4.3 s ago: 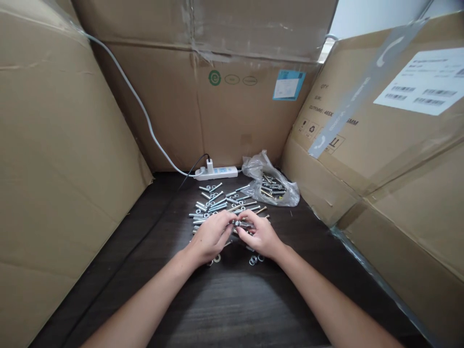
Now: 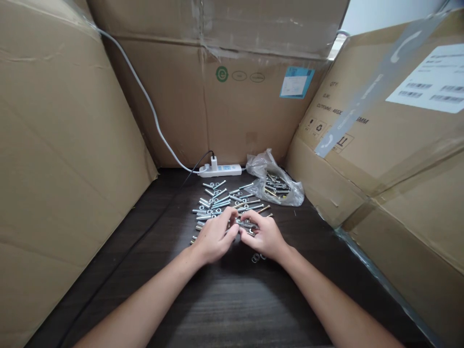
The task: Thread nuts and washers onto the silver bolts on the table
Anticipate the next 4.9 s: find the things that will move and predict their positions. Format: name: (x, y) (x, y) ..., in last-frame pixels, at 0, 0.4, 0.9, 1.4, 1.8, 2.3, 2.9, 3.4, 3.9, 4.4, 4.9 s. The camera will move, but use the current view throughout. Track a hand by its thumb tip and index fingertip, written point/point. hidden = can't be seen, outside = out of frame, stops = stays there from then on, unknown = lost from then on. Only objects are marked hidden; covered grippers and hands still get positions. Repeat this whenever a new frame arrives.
silver bolt: (245, 223) (244, 221) (242, 225) (241, 225) (242, 224) (244, 223) (276, 200) (289, 202) (290, 203) (294, 203) (295, 202)
left hand: (237, 225)/(239, 224) (232, 212)/(229, 228) (236, 217)/(239, 229) (235, 217)/(237, 230) (235, 220)/(235, 231) (240, 218)/(234, 230) (235, 214)/(233, 219) (277, 205)/(274, 206) (274, 205)/(274, 203) (287, 218)/(291, 216) (280, 207)/(287, 205)
right hand: (241, 232)/(240, 225) (242, 230)/(242, 223) (239, 229)/(234, 222) (239, 229)/(234, 224) (244, 227)/(244, 228) (243, 227)/(237, 225) (277, 208)/(273, 210) (293, 206)/(287, 204) (289, 206)/(283, 202) (293, 206)/(283, 201) (298, 205)/(287, 200)

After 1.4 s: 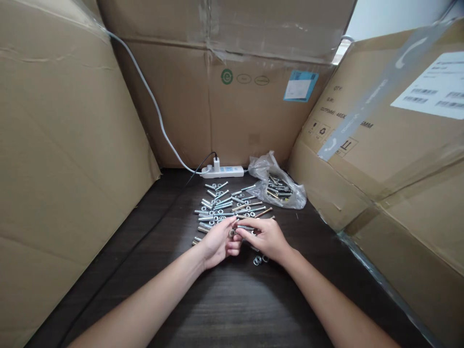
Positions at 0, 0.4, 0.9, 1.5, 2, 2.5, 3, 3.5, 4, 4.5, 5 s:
silver bolt: (244, 226) (246, 225) (247, 225) (280, 202) (293, 205) (294, 205) (298, 206) (299, 205) (287, 206) (287, 207) (293, 209)
silver nut and washers: (231, 234) (231, 237) hidden hidden hidden hidden hidden hidden (282, 213) stops
left hand: (237, 219)/(240, 231) (237, 221)/(237, 232) (243, 220)/(237, 232) (238, 216)/(235, 220) (279, 207)/(276, 208) (276, 207)/(276, 205) (290, 221)/(294, 218) (282, 210)/(289, 207) (250, 210)/(255, 213) (226, 220)/(230, 221) (214, 221)/(224, 223)
right hand: (242, 230)/(236, 225) (247, 228)/(246, 229) (246, 228)/(240, 226) (280, 211)/(275, 212) (296, 209)/(289, 206) (292, 209)/(285, 204) (296, 208)/(286, 203) (300, 208)/(290, 203) (287, 214)/(286, 212) (294, 206)/(290, 206) (279, 184)/(275, 183)

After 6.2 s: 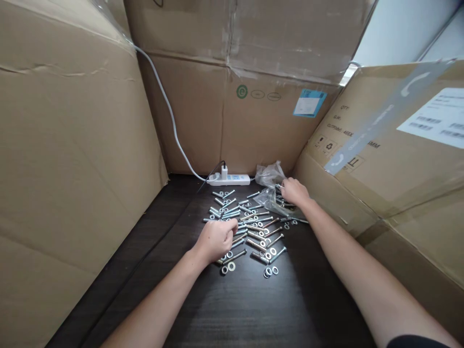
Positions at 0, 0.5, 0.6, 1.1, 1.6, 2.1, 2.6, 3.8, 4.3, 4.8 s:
silver bolt: (281, 188) (257, 226) (256, 234) (261, 242) (263, 242) (264, 241) (263, 241) (264, 243) (263, 242) (260, 243)
left hand: (228, 232)/(234, 237) (246, 235)/(252, 226) (250, 239)/(257, 230) (254, 240)/(248, 249) (252, 244)/(255, 244) (250, 243)/(257, 242) (251, 247)/(255, 243) (257, 242)/(253, 249) (255, 240)/(253, 243) (253, 231)/(248, 250)
right hand: (282, 188)/(283, 188) (263, 229)/(259, 230) (259, 236)/(254, 236) (257, 247)/(255, 246) (259, 247)/(257, 241) (260, 247)/(258, 242) (261, 247)/(259, 242) (259, 249)/(255, 242) stops

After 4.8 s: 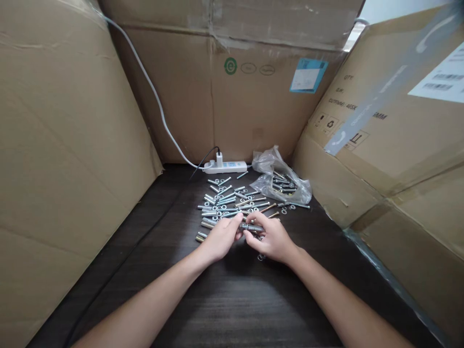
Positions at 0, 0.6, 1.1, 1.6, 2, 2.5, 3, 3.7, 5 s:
silver bolt: (252, 227) (252, 227) (253, 224) (250, 226) (252, 226) (251, 224) (254, 224) (302, 213) (304, 207)
left hand: (244, 215)/(239, 235) (245, 217)/(242, 232) (244, 219)/(242, 221) (241, 215)/(242, 225) (243, 218)/(243, 229) (246, 219)/(243, 227) (250, 224)/(247, 232) (286, 213)/(282, 212) (283, 211)/(281, 208)
right hand: (247, 235)/(247, 226) (248, 234)/(247, 225) (248, 231)/(249, 224) (246, 230)/(239, 221) (245, 229)/(240, 223) (252, 228)/(251, 229) (248, 230)/(245, 226) (305, 215)/(295, 212) (301, 205)/(298, 204)

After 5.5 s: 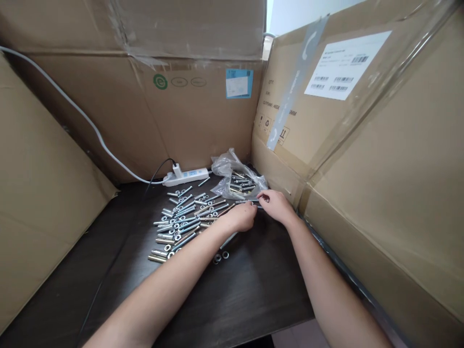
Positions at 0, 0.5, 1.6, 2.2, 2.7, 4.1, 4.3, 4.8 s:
silver bolt: hidden hidden (235, 182) (229, 178) (196, 227) (200, 230) stops
left hand: (251, 218)/(253, 217) (248, 211)/(257, 208) (162, 224)/(171, 224) (169, 223)/(176, 225) (189, 236)/(200, 227) (192, 236)/(202, 230) (194, 236)/(197, 240) (194, 235)/(204, 229)
right hand: (262, 200)/(257, 200) (259, 200)/(255, 201) (239, 183)/(234, 182) (229, 181)/(227, 176) (197, 229)/(192, 225) (202, 235)/(202, 236) stops

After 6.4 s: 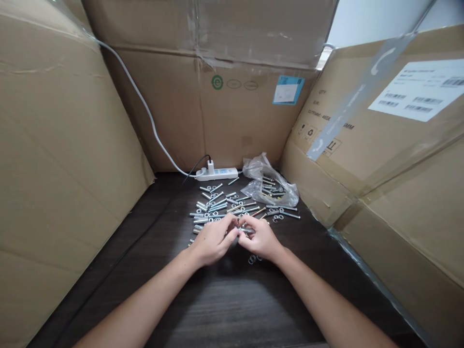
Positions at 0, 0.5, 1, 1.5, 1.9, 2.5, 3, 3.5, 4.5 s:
left hand: (236, 230)/(237, 232) (238, 227)/(232, 238) (239, 226)/(237, 232) (233, 217)/(230, 233) (238, 221)/(230, 235) (237, 224)/(230, 233) (237, 221)/(232, 233) (233, 219)/(234, 233) (233, 220)/(234, 232)
right hand: (240, 235)/(240, 233) (240, 235)/(239, 232) (240, 233)/(239, 229) (238, 235)/(236, 230) (238, 234)/(235, 228) (237, 233)/(235, 227) (239, 232)/(237, 227) (239, 232)/(231, 225) (234, 234)/(231, 228)

